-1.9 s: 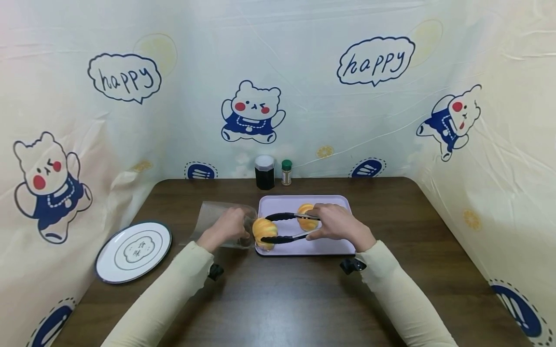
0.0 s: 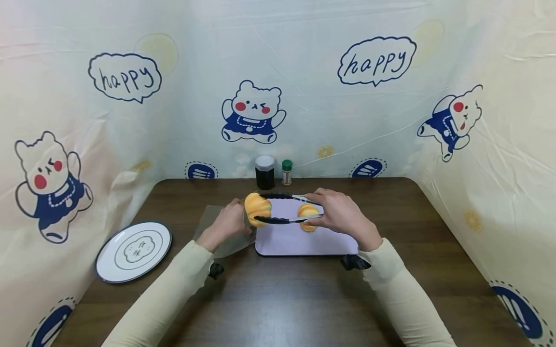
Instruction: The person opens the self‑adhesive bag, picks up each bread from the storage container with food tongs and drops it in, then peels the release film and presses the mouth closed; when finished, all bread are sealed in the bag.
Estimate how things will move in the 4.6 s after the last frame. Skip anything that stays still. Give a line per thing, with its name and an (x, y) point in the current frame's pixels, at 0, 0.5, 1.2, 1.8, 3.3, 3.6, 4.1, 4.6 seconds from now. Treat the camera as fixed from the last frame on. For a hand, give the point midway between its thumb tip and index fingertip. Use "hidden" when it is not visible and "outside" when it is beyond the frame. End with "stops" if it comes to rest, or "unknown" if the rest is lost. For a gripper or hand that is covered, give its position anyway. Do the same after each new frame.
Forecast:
golden croissant: (257, 209) (261, 218) (261, 216) (260, 222) (261, 218) (260, 215) (260, 220) (258, 220)
black-tipped metal food tongs: (295, 209) (297, 215) (294, 216) (297, 220) (295, 217) (295, 216) (293, 219) (297, 220)
clear self-adhesive plastic bag: (224, 228) (221, 219) (220, 216) (221, 220) (225, 216) (224, 214) (222, 217) (227, 219)
left hand: (241, 223) (243, 217) (246, 216) (245, 221) (249, 214) stops
right hand: (296, 211) (295, 216) (291, 220) (295, 223) (294, 221) (293, 221) (291, 223) (296, 222)

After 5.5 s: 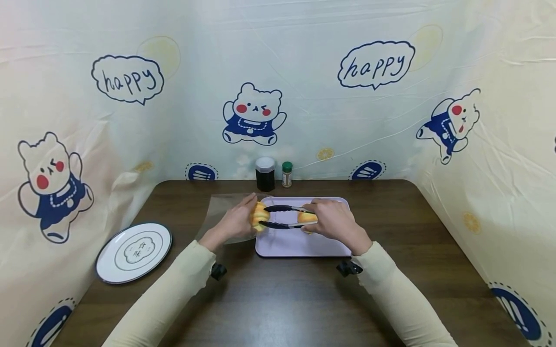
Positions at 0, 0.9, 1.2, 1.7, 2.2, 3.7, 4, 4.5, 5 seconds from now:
black-tipped metal food tongs: (296, 217) (297, 215) (294, 221) (293, 217) (291, 217) (287, 219) (287, 220) (292, 219) (314, 215)
right hand: (295, 220) (294, 219) (291, 222) (290, 221) (288, 220) (284, 223) (283, 223) (290, 222) (312, 218)

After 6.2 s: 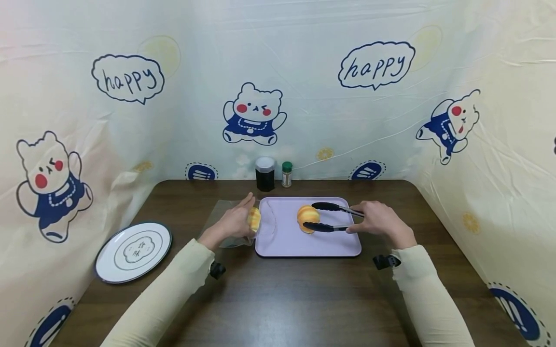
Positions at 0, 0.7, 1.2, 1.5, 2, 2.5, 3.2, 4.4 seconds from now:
golden croissant: (308, 219) (307, 218) (288, 217) (278, 218) (266, 220) (267, 217) (266, 212) (265, 208)
black-tipped metal food tongs: (342, 219) (342, 218) (326, 216) (317, 216) (305, 216) (304, 215) (301, 212) (300, 211)
right hand: (342, 219) (340, 220) (328, 218) (320, 218) (306, 217) (304, 216) (299, 213) (299, 213)

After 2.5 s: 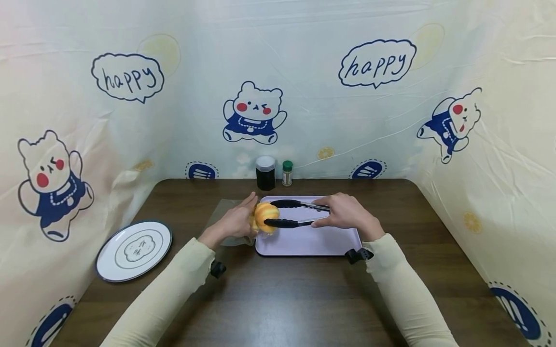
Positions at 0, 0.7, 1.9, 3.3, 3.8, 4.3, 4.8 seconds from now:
right hand: (304, 216) (299, 212) (299, 212) (297, 214) (295, 216) stops

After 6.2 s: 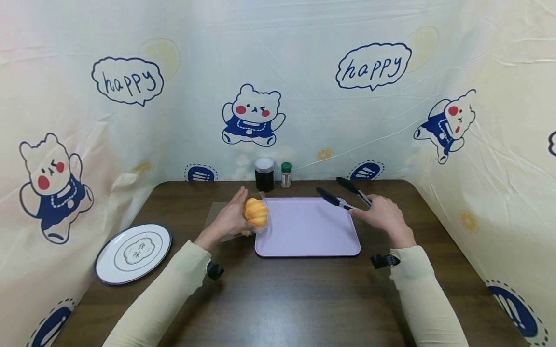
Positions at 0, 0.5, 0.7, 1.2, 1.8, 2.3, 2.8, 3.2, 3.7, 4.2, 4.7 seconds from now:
golden croissant: hidden hidden hidden hidden hidden (257, 217) (267, 217) (271, 217) (280, 210) (292, 214) (304, 217)
golden croissant: (255, 212) (256, 212) (255, 212) (254, 211) (257, 204) (267, 195) (275, 195) (279, 194) (283, 190) (287, 194) (290, 199)
black-tipped metal food tongs: (354, 201) (375, 205) (377, 208) (379, 216) (382, 221) stops
clear self-adhesive plastic bag: (231, 219) (231, 219) (231, 219) (231, 219) (238, 215) (253, 210) (264, 209) (270, 211) (280, 211) (290, 214) (303, 214)
right hand: (352, 208) (372, 216) (373, 220) (374, 229) (373, 213) (345, 204) (303, 208) (280, 213) (295, 197) (298, 189) (301, 186)

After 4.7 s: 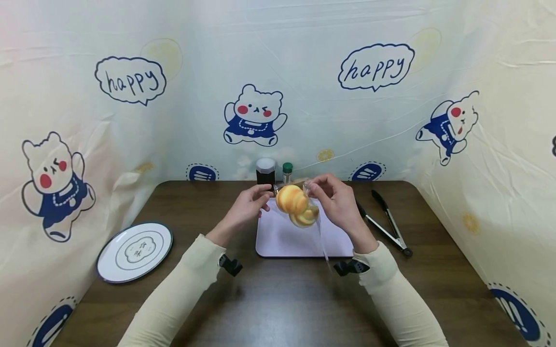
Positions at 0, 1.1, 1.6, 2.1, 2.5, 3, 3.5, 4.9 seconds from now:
golden croissant: (305, 218) (312, 215) (300, 212) (300, 215) (294, 210) (282, 207) (278, 198) (279, 209)
golden croissant: (291, 200) (297, 199) (296, 194) (296, 196) (294, 191) (285, 187) (278, 177) (284, 185)
clear self-adhesive plastic bag: (304, 215) (308, 207) (300, 202) (299, 203) (295, 201) (284, 199) (281, 197) (278, 201)
left hand: (263, 192) (271, 202) (266, 190) (268, 192) (266, 187) (257, 176) (249, 170) (254, 173)
right hand: (302, 186) (313, 179) (319, 177) (319, 176) (318, 178) (314, 180) (286, 237) (300, 185)

